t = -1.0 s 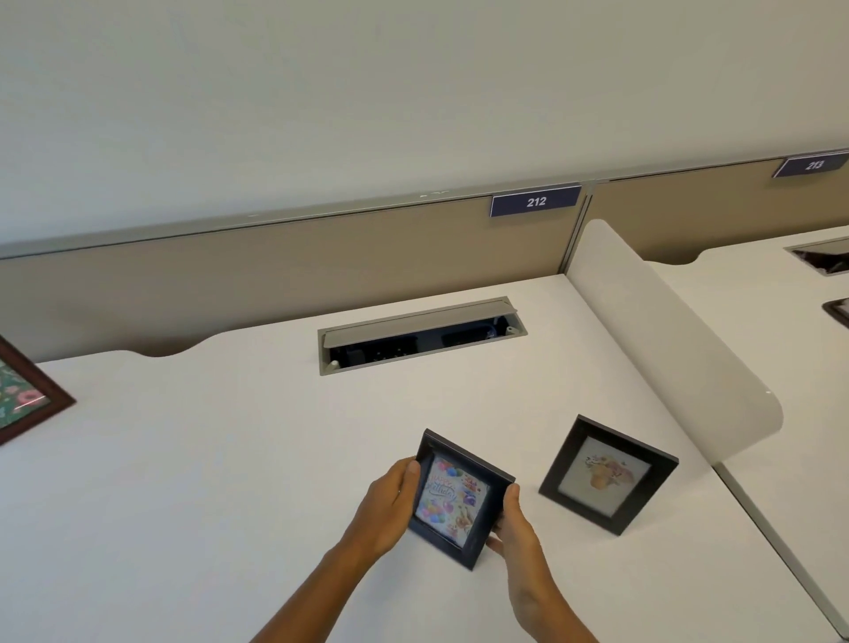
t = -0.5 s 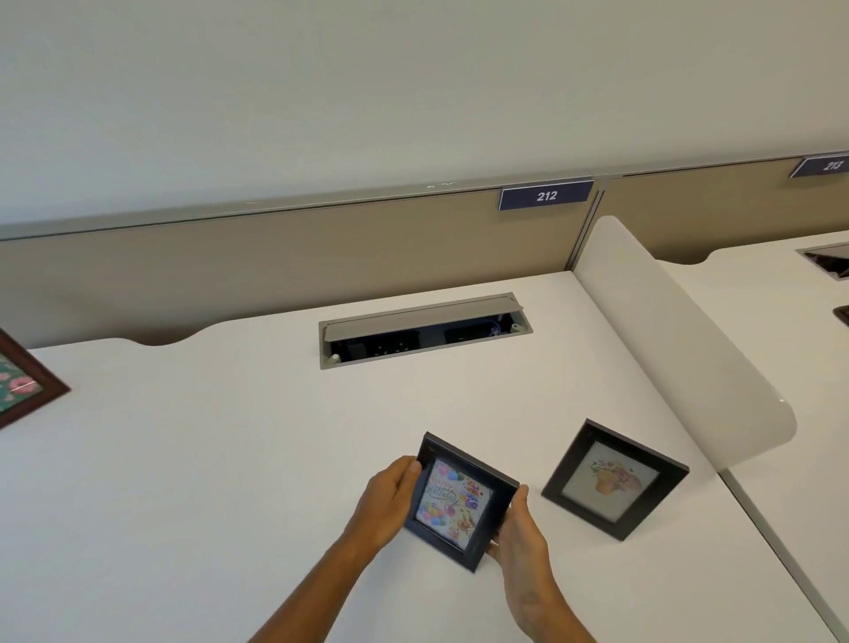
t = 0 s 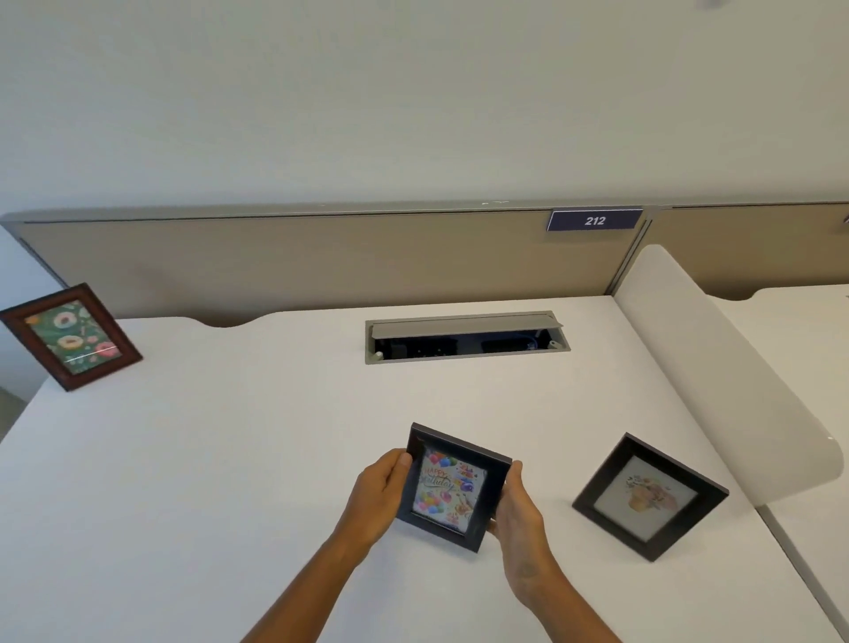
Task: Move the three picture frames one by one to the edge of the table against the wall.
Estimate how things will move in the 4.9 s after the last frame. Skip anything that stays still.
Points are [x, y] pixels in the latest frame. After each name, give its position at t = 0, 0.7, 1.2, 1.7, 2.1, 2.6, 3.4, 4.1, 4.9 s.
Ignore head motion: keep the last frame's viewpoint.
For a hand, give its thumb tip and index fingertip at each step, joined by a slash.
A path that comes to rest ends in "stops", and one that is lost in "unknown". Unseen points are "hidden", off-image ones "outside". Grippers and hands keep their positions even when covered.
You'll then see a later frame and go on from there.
black picture frame with colorful birthday print: [451, 487] [337, 408] [324, 330] [331, 320] stops
left hand: [402, 458]/[415, 468] [283, 394]/[301, 402] [283, 316]/[291, 327] [293, 305]/[300, 314] [294, 305]/[301, 313] [297, 306]/[301, 314] [344, 438]/[316, 400] [447, 555]/[429, 494] [554, 551]/[532, 493]
right hand: [512, 456]/[470, 457] [375, 366]/[345, 382] [345, 275]/[331, 302] [350, 271]/[341, 296] [352, 272]/[344, 294] [353, 272]/[341, 302] [398, 432]/[417, 393] [527, 555]/[557, 508] [688, 573]/[704, 543]

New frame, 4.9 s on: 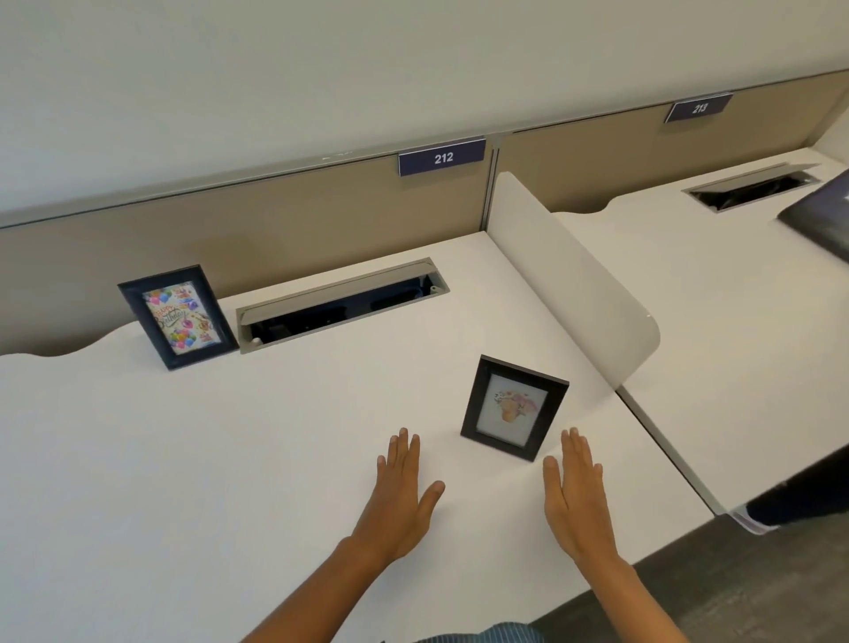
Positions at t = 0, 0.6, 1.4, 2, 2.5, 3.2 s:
black picture frame with flower pot print: [512, 408] [512, 408] [508, 403] [497, 300] [481, 253] [480, 248]
left hand: [436, 479]/[412, 434] [462, 402]/[458, 389] [466, 374]/[474, 384] [459, 279]/[468, 289] [448, 233]/[453, 245] [449, 228]/[454, 240]
right hand: [549, 462]/[565, 432] [578, 388]/[530, 395] [563, 357]/[518, 374] [533, 250]/[511, 268] [509, 209]/[491, 225] [506, 206]/[490, 223]

